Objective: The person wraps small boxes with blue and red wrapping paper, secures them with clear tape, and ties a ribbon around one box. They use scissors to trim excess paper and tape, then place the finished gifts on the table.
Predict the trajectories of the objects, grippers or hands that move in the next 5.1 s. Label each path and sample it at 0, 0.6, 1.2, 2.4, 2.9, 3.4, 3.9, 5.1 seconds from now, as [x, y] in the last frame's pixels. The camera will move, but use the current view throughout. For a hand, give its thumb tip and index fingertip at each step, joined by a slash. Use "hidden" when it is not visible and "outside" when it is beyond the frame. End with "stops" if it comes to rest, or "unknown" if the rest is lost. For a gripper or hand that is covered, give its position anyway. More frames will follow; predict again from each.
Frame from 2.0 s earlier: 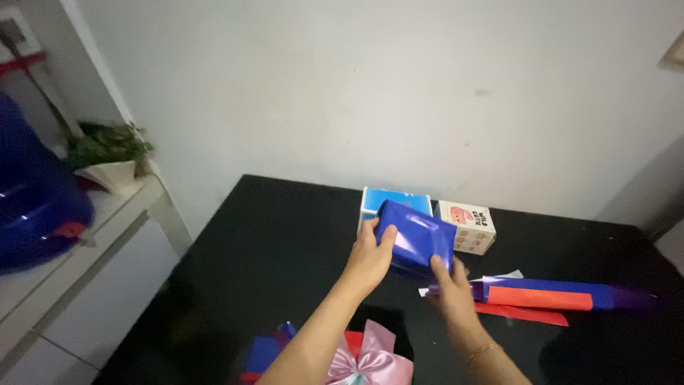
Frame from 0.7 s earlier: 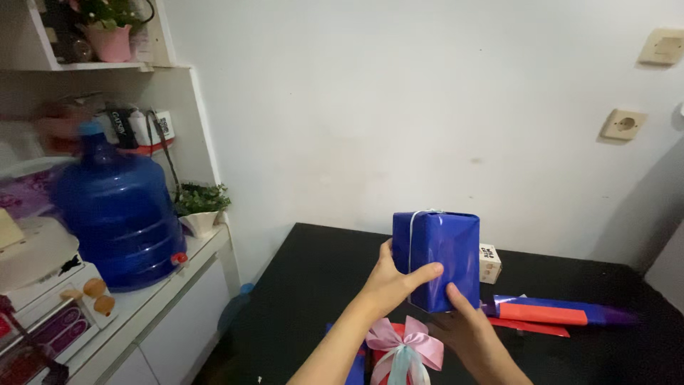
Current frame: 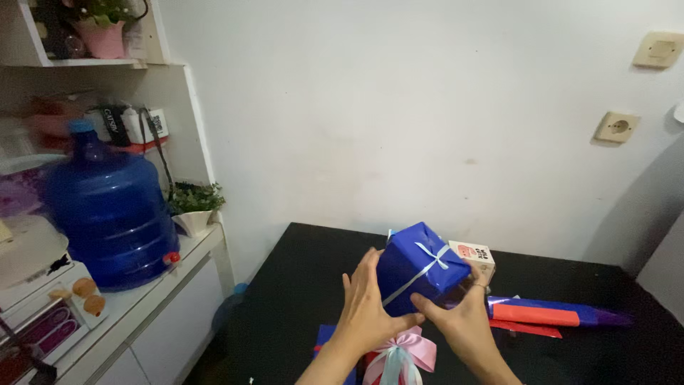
blue wrapped gift with white ribbon: [421, 269] [418, 276] [420, 257] [458, 280] [462, 291] [453, 370] outside outside
left hand: [415, 322]/[373, 254] [360, 237]/[388, 280] [372, 271]/[400, 274] [380, 278]/[405, 294] [384, 293]/[409, 325] [367, 306]/[337, 292] [385, 310]/[360, 274] [372, 368]/[361, 363]
right hand: [417, 298]/[464, 260] [444, 316]/[432, 231] [457, 249]/[433, 260] [461, 276]/[445, 258] [444, 323]/[454, 268] [456, 362]/[467, 379] [455, 368]/[479, 348] [394, 363]/[415, 374]

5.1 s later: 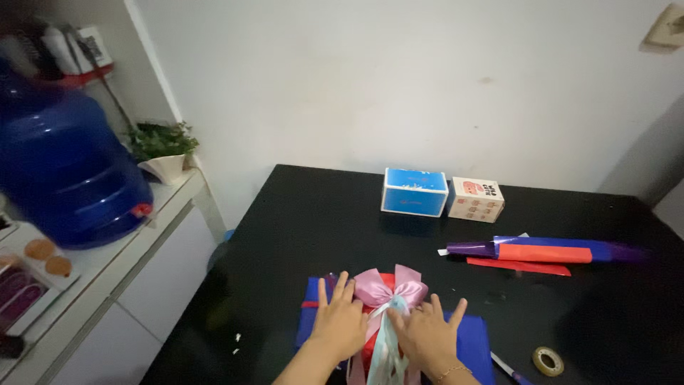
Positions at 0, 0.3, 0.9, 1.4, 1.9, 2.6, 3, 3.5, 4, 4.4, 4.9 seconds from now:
red wrapped gift with pink bow: [385, 319] [388, 312] [419, 190] [471, 157] [494, 160] [475, 167] [466, 163] [450, 165] [455, 166] [451, 178] [471, 182]
left hand: [368, 320]/[355, 313] [380, 315]/[361, 310] [395, 201]/[391, 204] [428, 163]/[425, 145] [442, 165]/[437, 142] [425, 176]/[426, 154] [434, 194]/[415, 153] [409, 181]/[413, 171] [382, 175]/[399, 169] [383, 180]/[403, 176] [401, 193]/[405, 192]
right hand: [391, 313]/[413, 320] [390, 307]/[409, 323] [455, 207]/[443, 199] [511, 184]/[493, 167] [532, 181]/[518, 150] [504, 204]/[490, 175] [504, 197]/[484, 189] [494, 193]/[483, 174] [476, 192]/[491, 147] [481, 206]/[496, 164] [481, 207]/[519, 171]

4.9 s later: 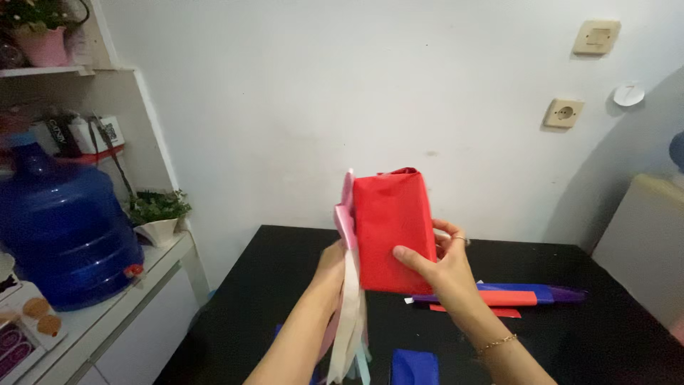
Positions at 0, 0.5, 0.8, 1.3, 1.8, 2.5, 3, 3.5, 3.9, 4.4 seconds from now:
red wrapped gift with pink bow: [391, 232] [385, 221] [357, 226] [353, 234] [375, 231] [358, 215] [365, 227] [371, 232] [373, 239] [371, 269]
left hand: [353, 244]/[359, 244] [381, 223]/[362, 209] [367, 227]/[341, 215] [348, 237]/[316, 231] [353, 234]/[356, 229] [374, 246]/[321, 209] [378, 256]/[359, 210] [378, 267]/[359, 216] [372, 278]/[357, 220] [305, 287]/[312, 259]
right hand: [398, 249]/[432, 224] [369, 257]/[416, 221] [372, 265]/[392, 222] [399, 251]/[404, 230] [389, 266]/[410, 243] [391, 344]/[406, 288] [447, 245]/[419, 242] [411, 247]/[404, 236] [397, 265]/[393, 242] [399, 290]/[392, 278]

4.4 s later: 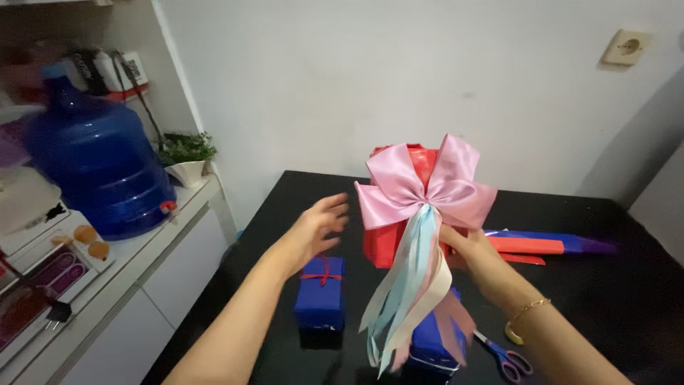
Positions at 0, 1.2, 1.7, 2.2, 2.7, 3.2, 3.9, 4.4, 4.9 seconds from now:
red wrapped gift with pink bow: [406, 207] [368, 309] [371, 298] stops
left hand: [337, 222]/[343, 198] [330, 235]/[312, 206] [364, 204]/[345, 163] [379, 199]/[363, 158] [399, 192]/[385, 155] [427, 189]/[418, 158] [439, 184]/[429, 160] [436, 187]/[425, 166] [442, 181]/[431, 155]
right hand: [436, 227]/[427, 218] [392, 294]/[403, 296] [400, 218]/[427, 177] [421, 217]/[450, 178] [442, 206]/[469, 172] [463, 202]/[484, 172] [457, 210]/[469, 177] [468, 226]/[462, 192] [465, 213]/[470, 176]

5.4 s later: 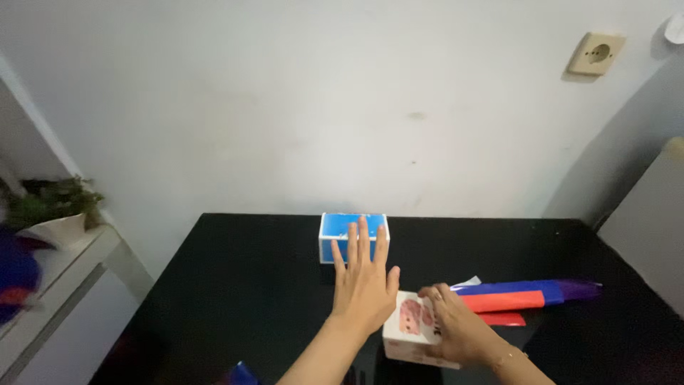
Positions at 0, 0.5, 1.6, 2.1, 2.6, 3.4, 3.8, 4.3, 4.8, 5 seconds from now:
small white box with pink cartoon print: [420, 329] [430, 346] [444, 343] [444, 343] [444, 343] [444, 343] [444, 343] [444, 343] [444, 348] [443, 349]
blue wrapping paper sheet: [510, 289] [510, 289] [501, 279] [478, 247] [469, 295] [433, 331] [426, 342] [430, 339] [439, 337] [440, 338]
left hand: [397, 270]/[377, 226] [408, 289]/[388, 242] [426, 273]/[407, 239] [432, 254]/[419, 195] [400, 286]/[397, 275] [364, 338]/[356, 336] [362, 342]/[355, 346] [423, 319]/[398, 275] [438, 342]/[397, 300] [429, 338]/[393, 314]
right hand: [424, 352]/[417, 291] [430, 350]/[438, 300] [477, 273]/[472, 268] [451, 220]/[444, 218] [449, 273]/[448, 264] [468, 319]/[479, 319] [431, 343]/[433, 305] [444, 341]/[438, 311] [467, 344]/[479, 326] [471, 341]/[474, 335]

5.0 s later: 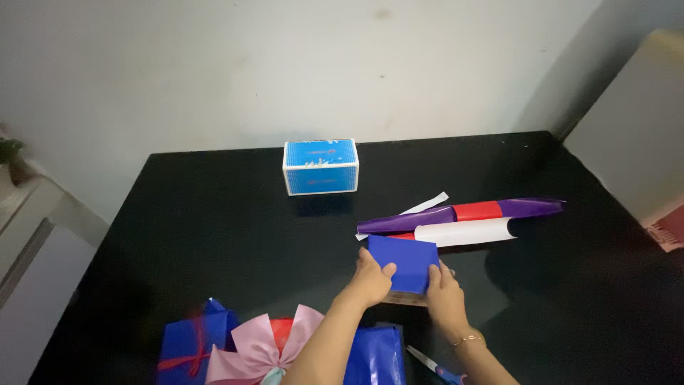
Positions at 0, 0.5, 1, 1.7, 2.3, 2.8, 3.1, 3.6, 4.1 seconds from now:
small white box with pink cartoon print: [404, 276] [374, 265] [361, 263] [366, 271] [367, 266] [367, 269] [369, 270] [369, 270] [367, 265]
blue wrapping paper sheet: [404, 264] [374, 265] [364, 273] [369, 277] [372, 276] [369, 277] [371, 277] [375, 273] [377, 275]
left hand: [394, 265]/[359, 246] [352, 247]/[345, 255] [334, 254]/[354, 257] [370, 265]/[340, 242] [369, 253]/[340, 239] [357, 251]/[338, 240] [368, 255]/[336, 240] [365, 253]/[334, 238] [367, 254]/[341, 241]
right hand: [433, 264]/[437, 258] [399, 265]/[405, 237] [378, 297]/[344, 243] [387, 292]/[353, 238] [373, 264]/[374, 231] [374, 260]/[377, 230] [377, 255]/[378, 217] [446, 252]/[443, 253] [424, 273]/[426, 270]

